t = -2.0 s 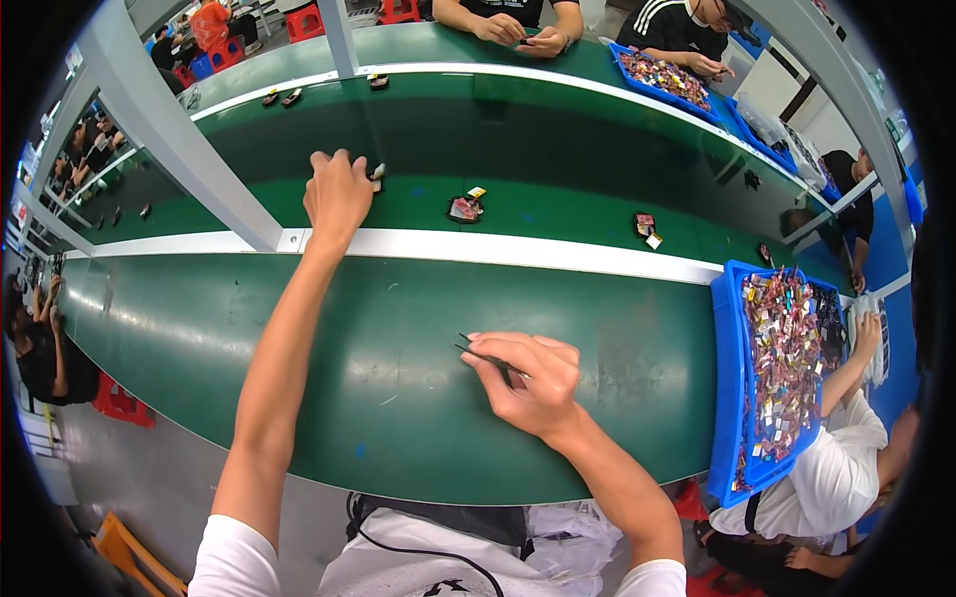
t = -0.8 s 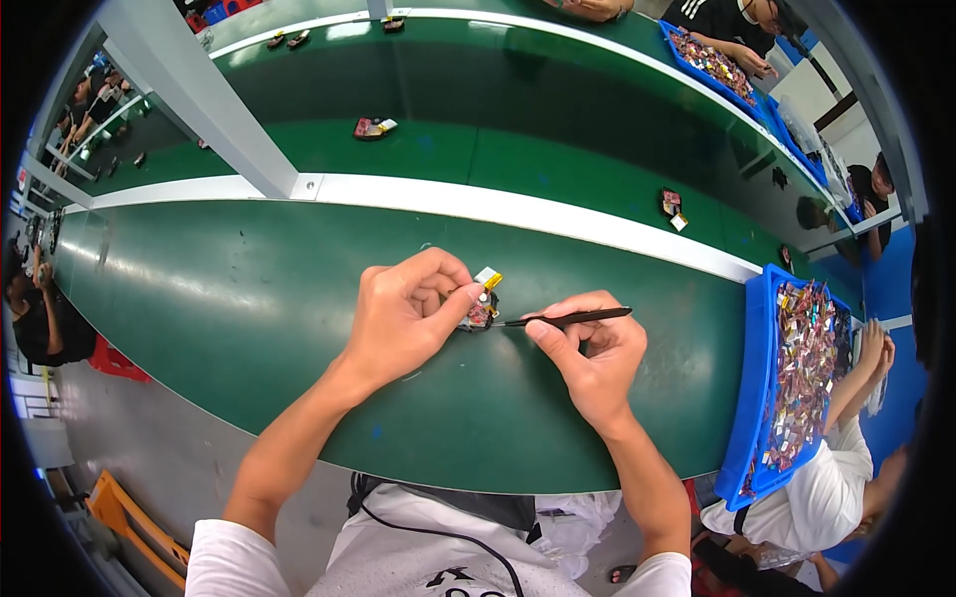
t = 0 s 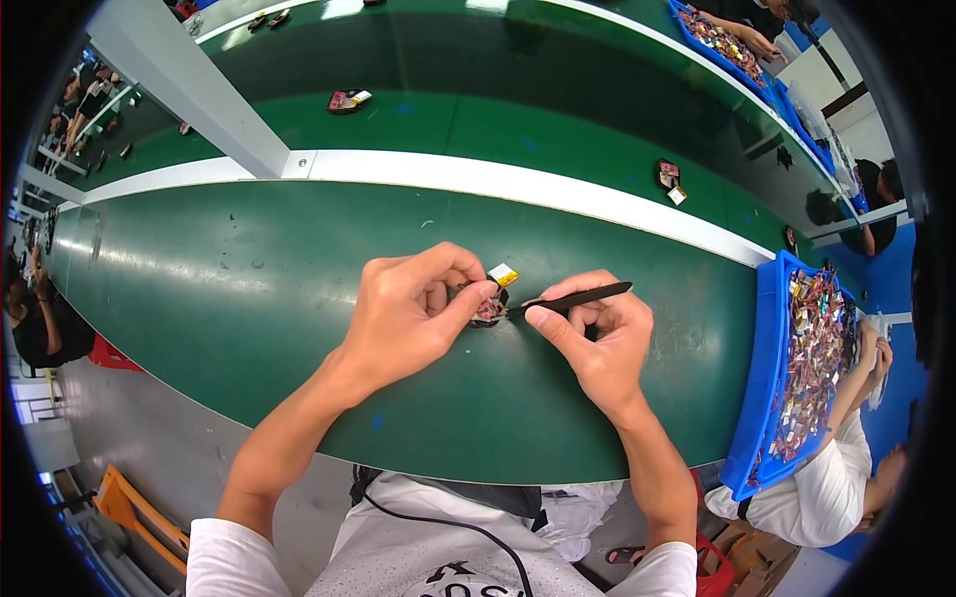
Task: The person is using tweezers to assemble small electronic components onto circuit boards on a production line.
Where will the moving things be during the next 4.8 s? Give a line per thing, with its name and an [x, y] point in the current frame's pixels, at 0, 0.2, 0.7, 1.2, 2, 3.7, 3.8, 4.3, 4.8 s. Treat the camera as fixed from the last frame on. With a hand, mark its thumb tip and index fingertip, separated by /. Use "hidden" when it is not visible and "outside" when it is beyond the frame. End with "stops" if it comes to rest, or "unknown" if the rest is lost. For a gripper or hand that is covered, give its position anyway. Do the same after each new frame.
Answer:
black tweezers: [571, 300] [569, 299] [580, 291] [579, 317] [571, 322] [539, 357] [535, 361] [531, 353] [562, 315]
black circuit module with battery: [488, 301] [489, 303] [499, 297] [507, 295] [503, 293] [497, 295] [497, 294] [499, 293] [408, 90]
left hand: [477, 286]/[470, 282] [478, 289]/[473, 284] [483, 293]/[499, 274] [487, 282]/[507, 270] [483, 279]/[504, 266] [490, 300]/[500, 276] [491, 301]/[498, 274] [492, 290]/[497, 269] [405, 78]/[396, 76]
right hand: [534, 309]/[549, 296] [533, 309]/[548, 296] [547, 302]/[560, 285] [539, 316]/[558, 308] [531, 321]/[551, 317] [526, 345]/[521, 341] [525, 348]/[517, 343] [522, 340]/[515, 334] [537, 304]/[550, 304]

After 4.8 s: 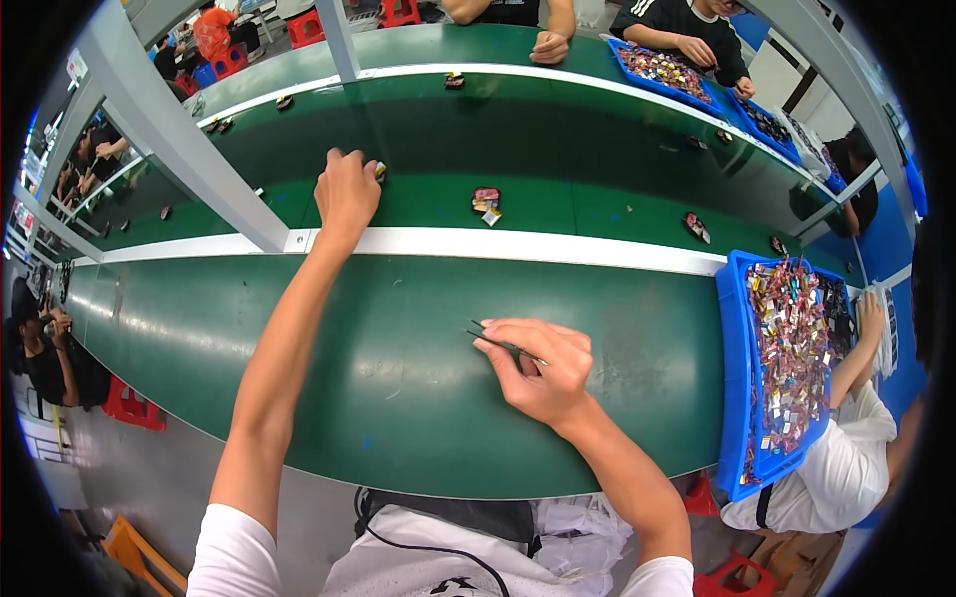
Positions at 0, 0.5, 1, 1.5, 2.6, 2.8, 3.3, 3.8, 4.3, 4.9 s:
black tweezers: [506, 345] [498, 345] [519, 324] [510, 335] [510, 327] [509, 328] [510, 326] [511, 327] [518, 335] [511, 350]
black circuit module with battery: [376, 173] [351, 184] stops
black circuit module with battery: [485, 203] [470, 210] [428, 297] [441, 321] [446, 321] [443, 319] [439, 317] [446, 317] [448, 325] [447, 326]
left hand: [374, 163]/[368, 161] [473, 190]/[470, 189] [425, 282]/[422, 287] [451, 321]/[445, 321] [451, 328]/[461, 310] [449, 325]/[459, 308] [447, 332]/[451, 305] [447, 328]/[454, 305] [445, 323]/[463, 313] [442, 322]/[463, 310]
right hand: [486, 338]/[492, 335] [484, 340]/[490, 336] [494, 332]/[505, 317] [484, 343]/[495, 331] [488, 338]/[496, 324] [487, 339]/[494, 325] [487, 338]/[494, 322] [485, 337]/[495, 321] [487, 343]/[497, 330] [478, 351]/[489, 346]

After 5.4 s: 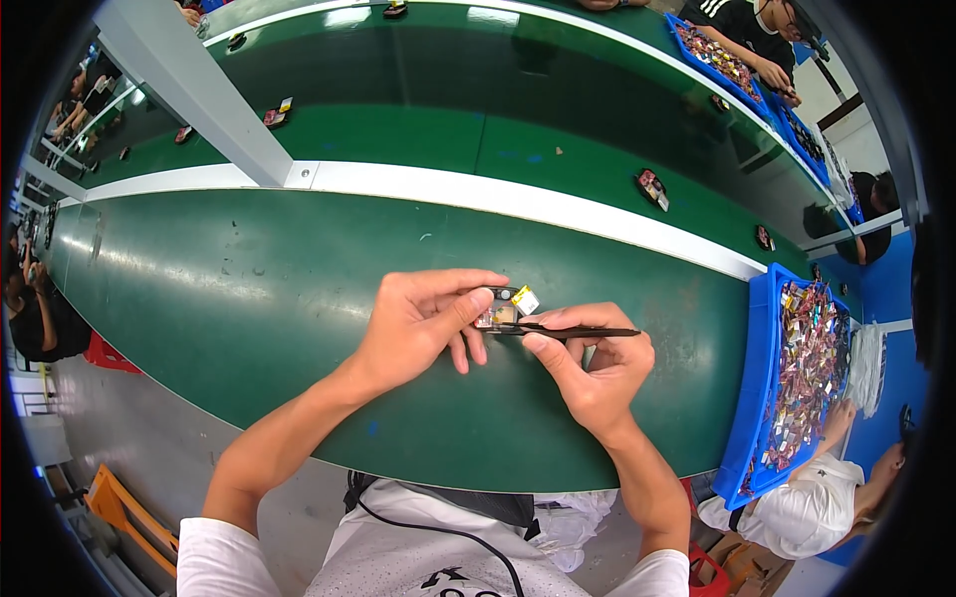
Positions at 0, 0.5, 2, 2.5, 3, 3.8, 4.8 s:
black tweezers: [569, 331] [552, 347] [540, 332] [534, 328] [560, 316] [570, 315] [573, 310]
black circuit module with battery: [502, 307] [505, 312] [404, 106] [374, 109] stops
black circuit module with battery: [651, 188] [651, 188] [651, 188] [642, 184] [589, 233] [513, 310] [527, 316]
left hand: [485, 295]/[505, 282] [487, 298]/[507, 285] [404, 91]/[385, 83] [583, 151]/[573, 148] [508, 189]/[501, 186] [498, 296]/[500, 280] [503, 303]/[512, 283]
right hand: [531, 331]/[548, 320] [519, 344]/[535, 337] [516, 326]/[528, 322] [518, 324]/[527, 323] [533, 318]/[545, 308] [538, 319]/[555, 307] [546, 320]/[556, 305]

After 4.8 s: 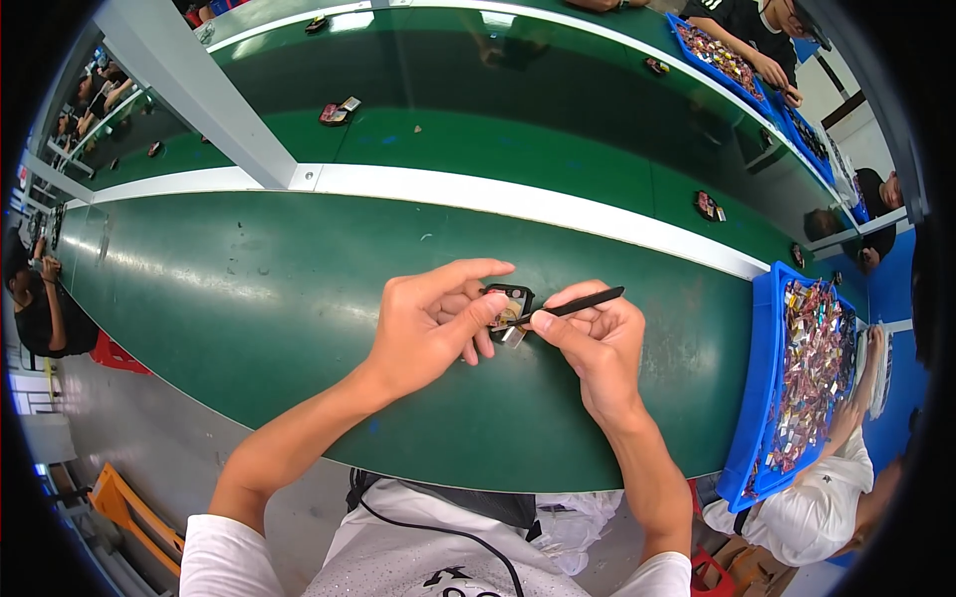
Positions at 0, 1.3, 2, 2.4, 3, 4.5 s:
black tweezers: [566, 307] [562, 323] [558, 337] [545, 363] [538, 365] [539, 333]
black circuit module with battery: [508, 309] [500, 300] [498, 301] [498, 302] [503, 306] [380, 119]
black circuit module with battery: [708, 206] [708, 206] [708, 206] [708, 206] [708, 206] [594, 172]
left hand: [494, 300]/[504, 281] [491, 284]/[502, 281] [490, 293]/[501, 279] [494, 294]/[503, 282] [502, 304]/[506, 283] [602, 156]/[586, 158]
right hand: [539, 318]/[549, 302] [528, 326]/[544, 318] [523, 334]/[536, 326] [526, 348]/[524, 344] [527, 348]/[522, 346] [520, 323]/[530, 322]

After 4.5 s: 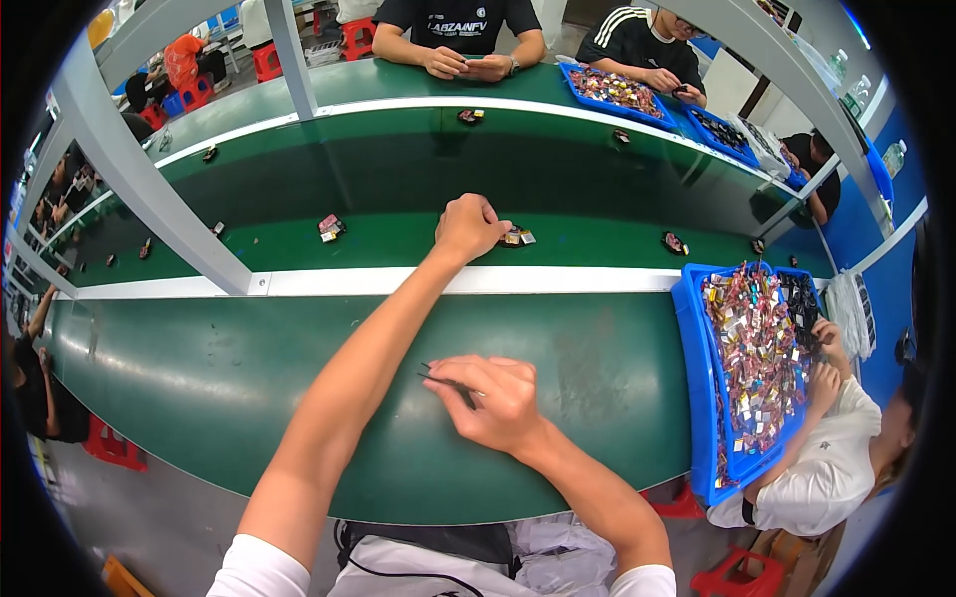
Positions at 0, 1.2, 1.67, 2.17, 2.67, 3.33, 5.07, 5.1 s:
black tweezers: [453, 384] [479, 363] [477, 363] [479, 354] [482, 356] [481, 370] [460, 403] [461, 403]
black circuit module with battery: [514, 236] [398, 358] [396, 355] [396, 355] [398, 357] [396, 352] [401, 362] [401, 362]
left hand: [505, 222]/[491, 227] [417, 361]/[421, 350] [414, 360]/[417, 347] [417, 363]/[420, 348] [415, 357]/[427, 352] [412, 351]/[429, 347] [421, 370]/[424, 358] [421, 370]/[424, 359]
right hand: [437, 379]/[441, 376] [452, 371]/[462, 359] [455, 371]/[464, 359] [454, 367]/[463, 353] [455, 370]/[463, 356] [450, 375]/[463, 369] [442, 393]/[436, 396] [443, 394]/[436, 395]

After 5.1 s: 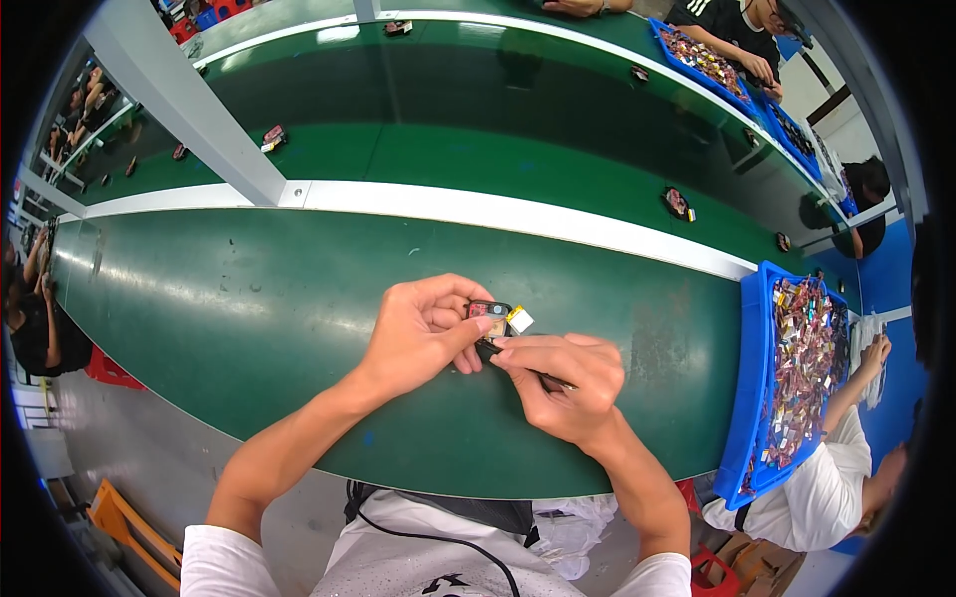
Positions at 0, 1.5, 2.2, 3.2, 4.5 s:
black tweezers: [535, 370] [529, 341] [566, 320] [553, 329] [564, 329]
black circuit module with battery: [491, 322] [351, 126] stops
black circuit module with battery: [678, 203] [671, 200] [480, 313] [492, 313] [497, 307]
left hand: [486, 321]/[490, 307] [645, 182]/[628, 181] [468, 282]/[465, 284] [486, 304]/[489, 294] [491, 306]/[501, 293]
right hand: [513, 354]/[509, 358] [512, 335]/[520, 333] [536, 325]/[553, 315] [523, 333]/[538, 320] [531, 332]/[545, 326]

